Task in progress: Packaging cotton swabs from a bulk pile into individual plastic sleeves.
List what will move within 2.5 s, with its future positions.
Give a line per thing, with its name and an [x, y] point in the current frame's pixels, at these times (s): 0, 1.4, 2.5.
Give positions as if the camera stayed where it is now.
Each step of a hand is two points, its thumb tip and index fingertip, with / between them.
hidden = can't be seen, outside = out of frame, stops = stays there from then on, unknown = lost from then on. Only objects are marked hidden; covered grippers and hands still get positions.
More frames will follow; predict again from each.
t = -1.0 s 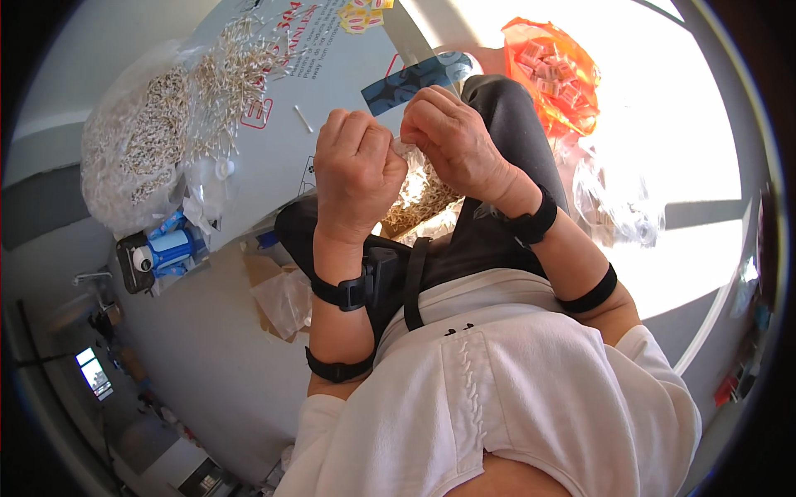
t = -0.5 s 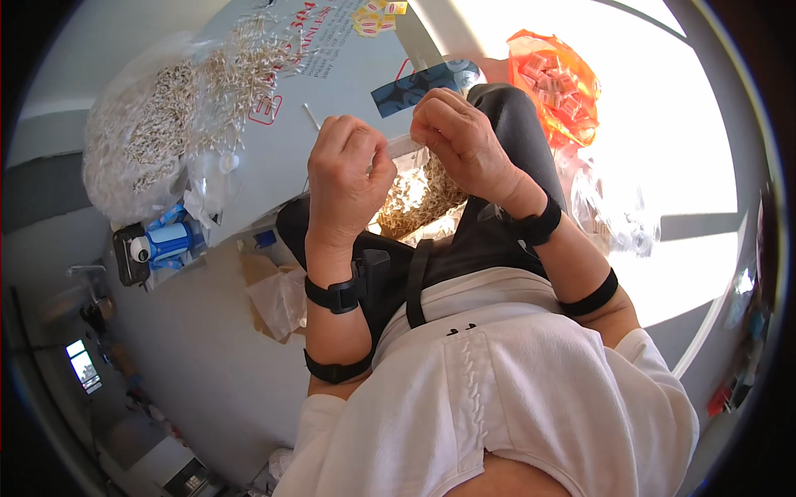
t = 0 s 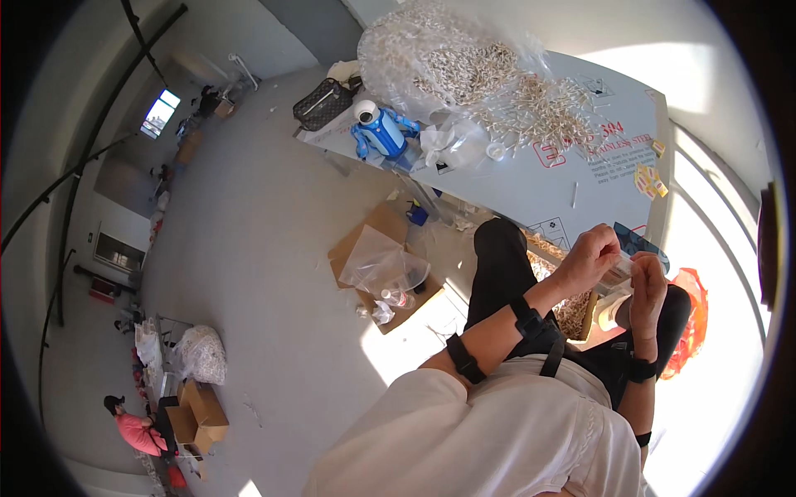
clear plastic sleeve of cotton swabs: [619, 268] [613, 275] [623, 284]
left hand: [617, 259]/[612, 253] [619, 272]/[619, 253] [617, 293]/[630, 269]
right hand: [635, 269]/[636, 273] [609, 289]/[606, 290] [621, 294]/[634, 280]

